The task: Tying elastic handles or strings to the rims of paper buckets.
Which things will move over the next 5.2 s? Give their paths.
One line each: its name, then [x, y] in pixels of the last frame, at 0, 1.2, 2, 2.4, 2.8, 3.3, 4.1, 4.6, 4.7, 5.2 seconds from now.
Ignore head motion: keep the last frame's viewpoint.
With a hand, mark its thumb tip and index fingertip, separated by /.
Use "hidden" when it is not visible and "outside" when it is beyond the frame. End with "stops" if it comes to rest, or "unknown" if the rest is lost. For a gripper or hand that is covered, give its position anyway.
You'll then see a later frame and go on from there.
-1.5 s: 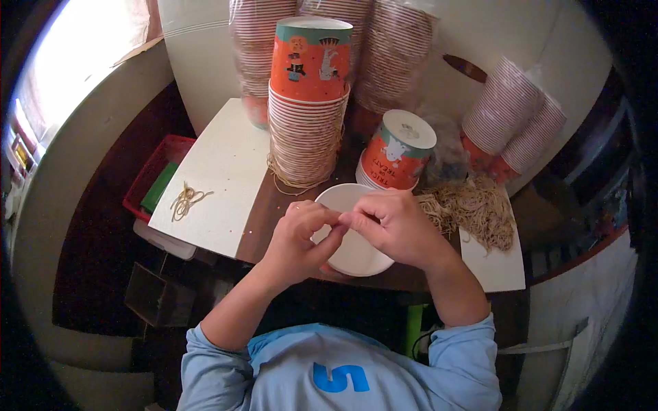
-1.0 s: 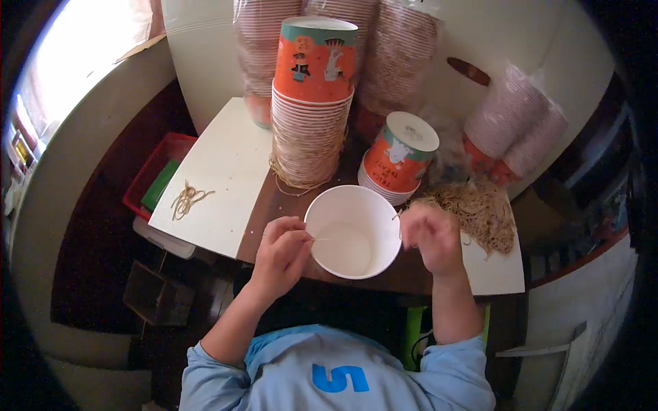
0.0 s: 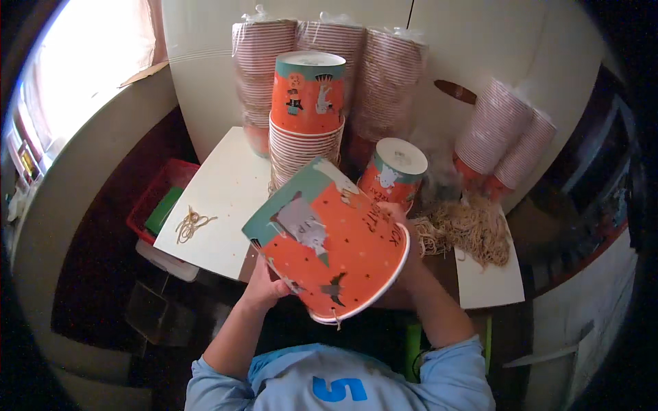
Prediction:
orange and teal paper bucket: [327, 238] [283, 196] [310, 66] [308, 85] stops
tan elastic string: [337, 321] hidden hidden hidden hidden hidden [343, 133] [341, 137] [342, 138] [327, 184]
left hand: [297, 266]/[281, 227] [249, 236]/[221, 185] [291, 94]/[274, 56] [267, 135]/[259, 119] [299, 223]/[281, 191] [307, 231]/[296, 200] stops
right hand: [363, 231]/[373, 211] [356, 224]/[354, 192] [379, 264]/[373, 251] [392, 216]/[389, 204] [345, 76]/[354, 47] [318, 67]/[330, 55] [304, 61]/[317, 52] [341, 135]/[346, 140] [339, 135]/[341, 140] [326, 181]/[330, 187]

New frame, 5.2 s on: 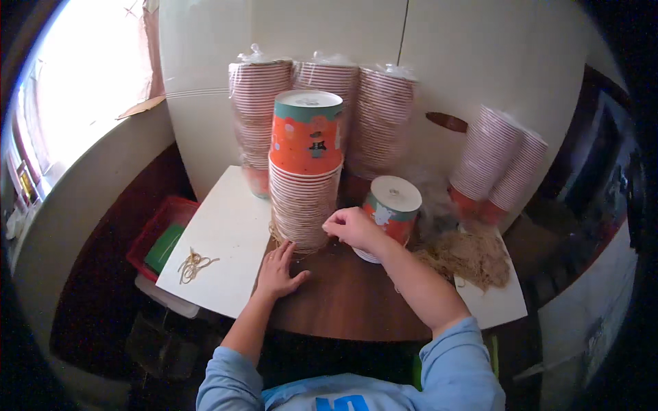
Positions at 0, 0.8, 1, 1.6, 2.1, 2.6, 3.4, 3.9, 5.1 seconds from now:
orange and teal paper bucket: [391, 209] [375, 214] [369, 206] [368, 203] [406, 137] [354, 280] [331, 281] stops
orange and teal paper bucket: hidden hidden hidden [372, 237] [382, 202] [377, 211] stops
tan elastic string: hidden hidden hidden hidden hidden hidden [382, 305] [381, 328] [337, 332]
left hand: [308, 272]/[293, 242] [360, 257]/[332, 233] [369, 247]/[336, 227] [351, 233]/[352, 227] [358, 229]/[353, 229] [319, 274]/[320, 259] [369, 344]/[368, 328] [374, 332]/[378, 328] [335, 345]/[339, 344]
right hand: [324, 223]/[328, 228] [381, 203]/[390, 195] [372, 200]/[381, 192] [375, 186]/[382, 178] [449, 130]/[457, 129] [394, 282]/[388, 283] [388, 308]/[389, 303] [388, 330]/[385, 325] [347, 344]/[345, 337]

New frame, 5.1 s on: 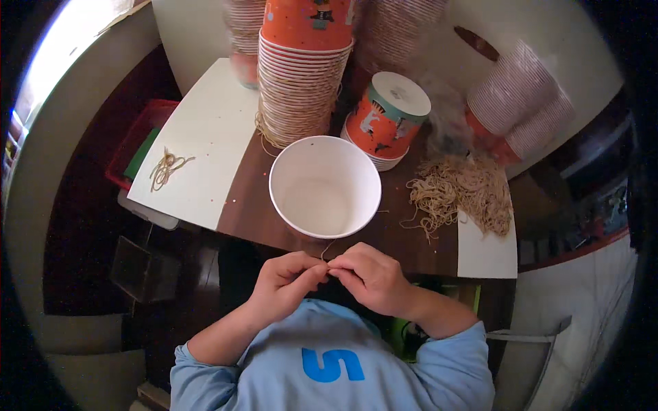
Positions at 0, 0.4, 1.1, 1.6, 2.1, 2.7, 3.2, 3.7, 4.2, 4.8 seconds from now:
orange and teal paper bucket: [325, 187] [325, 187] [325, 187] [336, 188] [337, 191] [339, 191] [354, 188] [343, 181] [334, 183] [328, 177]
tan elastic string: [326, 254] [327, 258] [338, 255] [317, 151] [306, 154] [307, 154] [309, 172] [305, 231] stops
left hand: [321, 271]/[327, 270] [318, 265]/[328, 272] [314, 247]/[320, 240] [301, 159]/[301, 147] [296, 156]/[302, 159] [300, 155]/[307, 154] [296, 176]/[296, 176] [282, 241]/[290, 247] [302, 256]/[300, 253] [297, 243]/[300, 226]
right hand: [336, 271]/[335, 263] [341, 272]/[338, 263] [347, 247]/[348, 242] [325, 157]/[325, 161] [318, 160]/[317, 165] [315, 157]/[314, 161] [328, 172]/[330, 163] [305, 261]/[307, 254] [303, 254]/[306, 248] [308, 249]/[311, 242]

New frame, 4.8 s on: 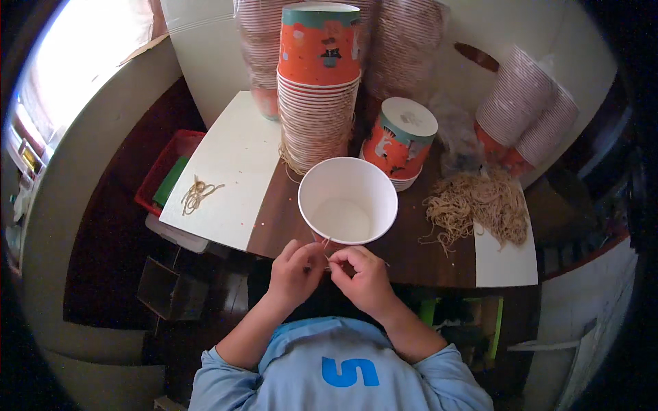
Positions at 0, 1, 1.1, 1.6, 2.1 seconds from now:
orange and teal paper bucket: [347, 200] [304, 200] stops
left hand: [321, 261]/[323, 245] [316, 254]/[316, 254] [315, 254]/[316, 252] [314, 260]/[314, 252] [303, 258]/[303, 253]
right hand: [331, 266]/[334, 259] [327, 248]/[318, 248] [327, 248]/[318, 247] [326, 249]/[318, 250] [329, 243]/[322, 240]

